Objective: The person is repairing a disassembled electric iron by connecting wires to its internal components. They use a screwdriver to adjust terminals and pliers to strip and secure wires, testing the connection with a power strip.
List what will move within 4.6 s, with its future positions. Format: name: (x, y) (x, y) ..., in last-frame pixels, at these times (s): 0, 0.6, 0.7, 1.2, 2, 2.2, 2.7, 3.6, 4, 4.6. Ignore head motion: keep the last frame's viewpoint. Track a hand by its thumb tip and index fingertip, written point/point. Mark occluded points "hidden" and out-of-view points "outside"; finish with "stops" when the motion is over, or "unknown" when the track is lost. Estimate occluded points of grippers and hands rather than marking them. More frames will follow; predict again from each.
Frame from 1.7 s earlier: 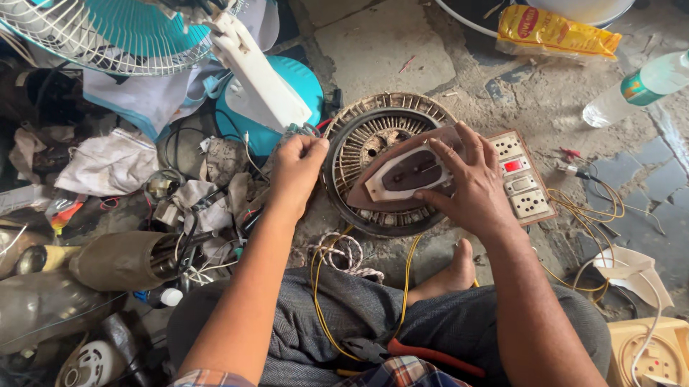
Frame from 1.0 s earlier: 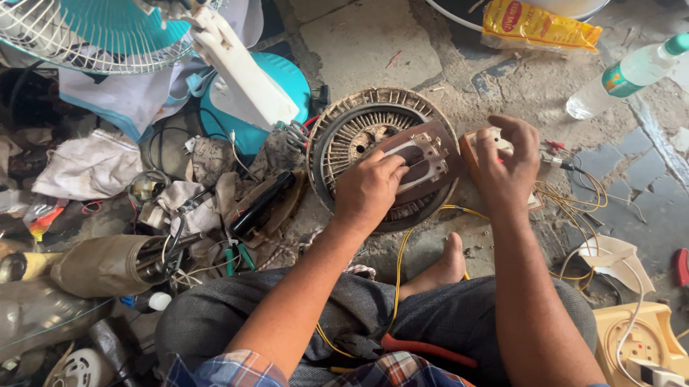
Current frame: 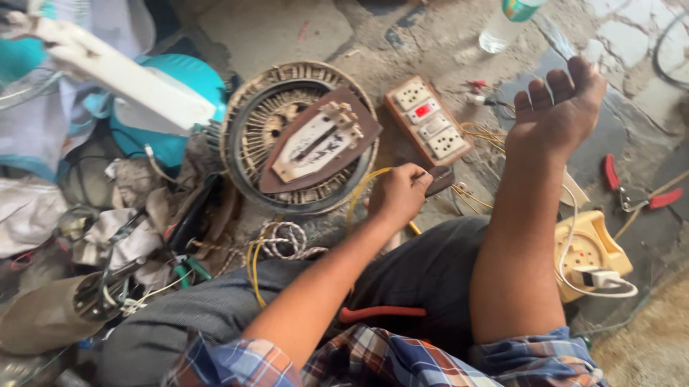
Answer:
slotted mica heating element: (318, 144) (318, 144) (318, 144) (318, 144) (309, 139) (316, 133) (309, 128) (277, 117) (282, 129) (291, 133)
small dark metal pressure plate: (437, 180) (446, 187) (425, 189) stops
left hand: (432, 179)/(427, 180) (433, 201)/(441, 191) (437, 208)/(447, 204) (431, 225)/(442, 221) (306, 179)/(261, 134) (319, 166)/(274, 106) (304, 145)/(289, 113) (219, 109)/(269, 93) (240, 110)/(286, 98) (233, 103)/(284, 91)
right hand: (599, 73)/(578, 60) (642, 52)/(620, 48) (639, 50)/(615, 41) (425, 76)/(426, 71) (339, 114)/(346, 115) (336, 107)/(344, 114) (342, 116)/(341, 104) (345, 120)/(341, 95) (409, 53)/(414, 44) (381, 61)/(404, 53)

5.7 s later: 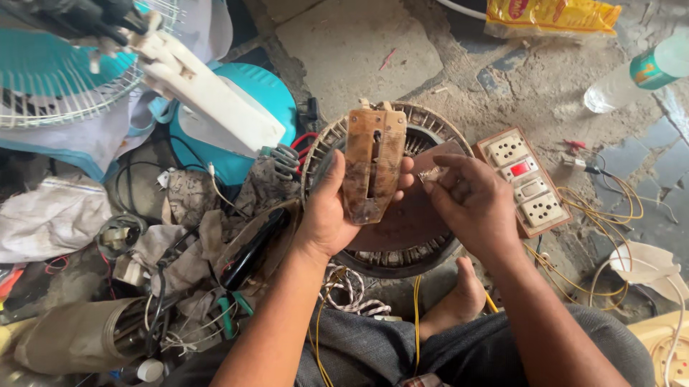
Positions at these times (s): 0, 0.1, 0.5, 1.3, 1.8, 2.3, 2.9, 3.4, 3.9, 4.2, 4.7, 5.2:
brown iron soleplate: (409, 206) (409, 206) (409, 206) (409, 206) (409, 206) (409, 206) (409, 206) (413, 195) (403, 201) (406, 198) (475, 156) (405, 207)
slotted mica heating element: (374, 162) (376, 162) (373, 161) (377, 156) (380, 167) (361, 159) (336, 142) (272, 130) (278, 135) (276, 135) (264, 128) (281, 133)
thin shiny mica sheet piece: (432, 180) (435, 179) (454, 189) (454, 189) (454, 196) (515, 227) (582, 262) stops
black plastic ring: (388, 198) (388, 198) (388, 198) (388, 198) (388, 198) (388, 198) (388, 198) (388, 198) (388, 198) (388, 198) (388, 198) (403, 192)
wooden power strip with red light: (523, 181) (523, 181) (523, 181) (507, 180) (519, 184) stops
left hand: (330, 149)/(390, 145) (332, 146)/(392, 145) (338, 145)/(393, 144) (341, 141)/(396, 143) (345, 149)/(398, 150) (323, 143)/(381, 135) (302, 132)/(356, 116) (230, 131)/(285, 104) (233, 131)/(289, 107) (230, 132)/(285, 107) (218, 129)/(272, 100) (237, 130)/(291, 104)
right hand: (435, 183)/(439, 165) (448, 177)/(451, 162) (527, 168)/(530, 153) (499, 133)/(492, 127) (448, 208)/(471, 176) (538, 214)/(552, 210) (587, 231)/(603, 237) (453, 190)/(485, 167) (425, 201)/(432, 188) (427, 194)/(435, 186) (461, 171)/(462, 175) (422, 219)/(406, 209)

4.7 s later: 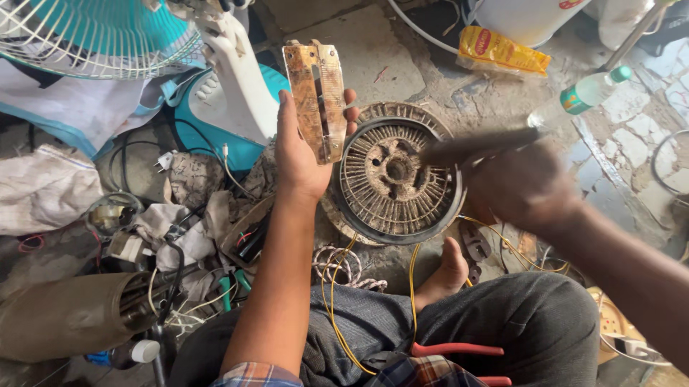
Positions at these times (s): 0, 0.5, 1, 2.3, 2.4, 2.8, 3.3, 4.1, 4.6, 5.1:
brown iron soleplate: (479, 146) (414, 191) (419, 163) stops
slotted mica heating element: (318, 100) (326, 108) (350, 113) (401, 171) (401, 169) (405, 170) (403, 175) (406, 180) (412, 171) (424, 172)
black plastic ring: (396, 178) (413, 179) (421, 179) stops
left hand: (280, 93)/(327, 78) (292, 98)/(338, 86) (313, 102)/(358, 96) (392, 193)/(389, 177) (392, 192)/(388, 176) (388, 189)/(381, 169) (390, 191)/(384, 168) (385, 176)/(379, 162) (387, 154)/(379, 155) (386, 158)/(361, 147)
right hand: (469, 157)/(469, 161) (430, 200)/(418, 190) (528, 175)/(537, 164) (406, 198)/(403, 175) (406, 200)/(407, 173) (415, 203)/(419, 172) (419, 192)/(412, 173) (428, 190)/(419, 167) (435, 188)/(426, 163) (445, 189)/(436, 168)

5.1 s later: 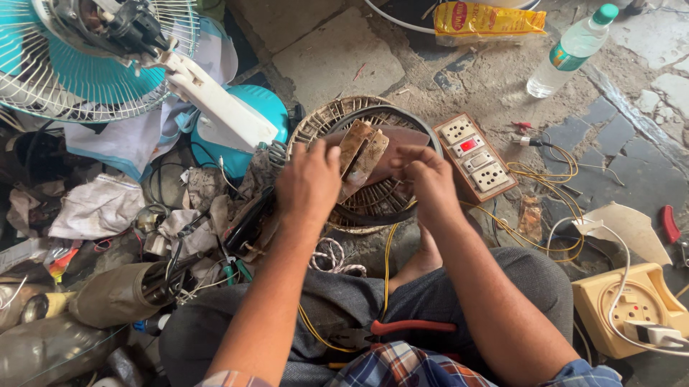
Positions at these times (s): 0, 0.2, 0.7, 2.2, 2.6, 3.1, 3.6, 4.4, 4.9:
slotted mica heating element: (360, 158) (350, 175) (350, 175) (372, 153) (377, 153) (375, 154) (376, 153) (367, 164) (367, 164)
left hand: (333, 150)/(316, 144) (284, 201)/(271, 188) (326, 245)/(303, 219) (362, 188)/(356, 126) (358, 184)/(358, 129) (365, 184)/(354, 126) (370, 185)/(360, 129) (341, 194)/(311, 141) (316, 261)/(306, 254)
right hand: (412, 172)/(403, 152) (465, 152)/(465, 132) (439, 177)/(434, 165) (409, 125)/(387, 124) (400, 129)/(399, 122) (425, 130)/(415, 123) (399, 142)/(399, 124) (496, 124)/(503, 109) (394, 261)/(389, 251)

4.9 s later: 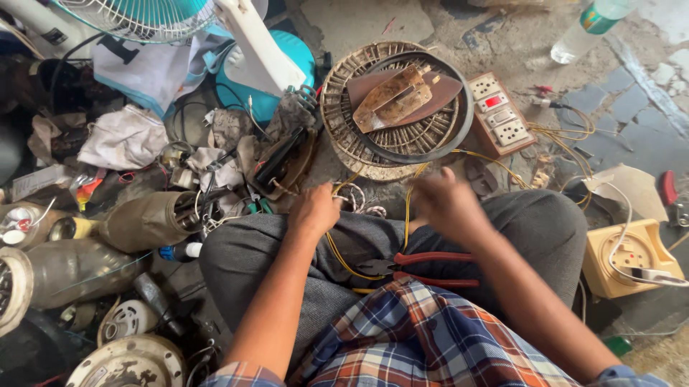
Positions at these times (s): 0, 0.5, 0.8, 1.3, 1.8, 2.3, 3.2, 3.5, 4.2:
yellow twin test wires: (333, 245) (375, 233) (349, 211) (350, 161) (350, 138) (345, 147) (411, 165) (406, 167) (386, 200)
small black plug: (556, 104) (556, 104) (556, 104) (563, 108) (571, 111) (526, 121) (511, 120) stops
left hand: (339, 195)/(328, 190) (357, 276)/(348, 257) (351, 226)/(351, 211) (331, 182)/(323, 174) (336, 167)/(331, 161) (333, 173)/(330, 169) (409, 179)/(407, 179) (400, 179)/(400, 180) (375, 178)/(374, 164)
right hand: (418, 196)/(414, 186) (377, 218)/(359, 230) (346, 238)/(335, 246) (537, 119)/(547, 103) (572, 110)/(576, 117) (525, 125)/(527, 123) (421, 185)/(404, 187) (429, 171)/(420, 169) (484, 104)/(479, 106)

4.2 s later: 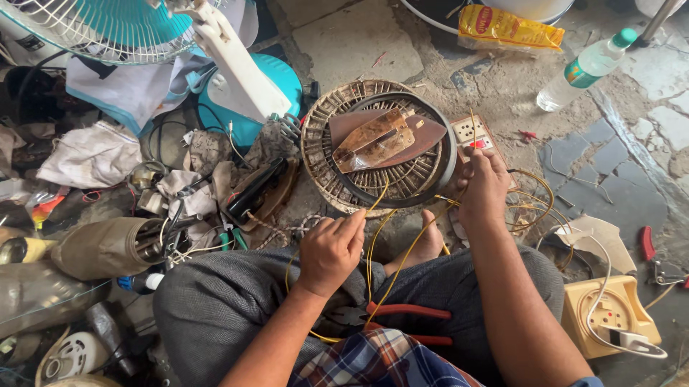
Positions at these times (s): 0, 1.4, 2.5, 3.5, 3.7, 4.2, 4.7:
left hand: (363, 223)/(362, 209) (351, 224)/(357, 207) (350, 223)/(356, 206) (351, 224)/(354, 208) (349, 226)/(354, 208) (350, 235)/(355, 217) (339, 253)/(347, 236)
right hand: (476, 151)/(471, 153) (455, 154)/(456, 156) (455, 141)/(454, 137) (442, 138)/(442, 133) (444, 137)/(444, 134) stops

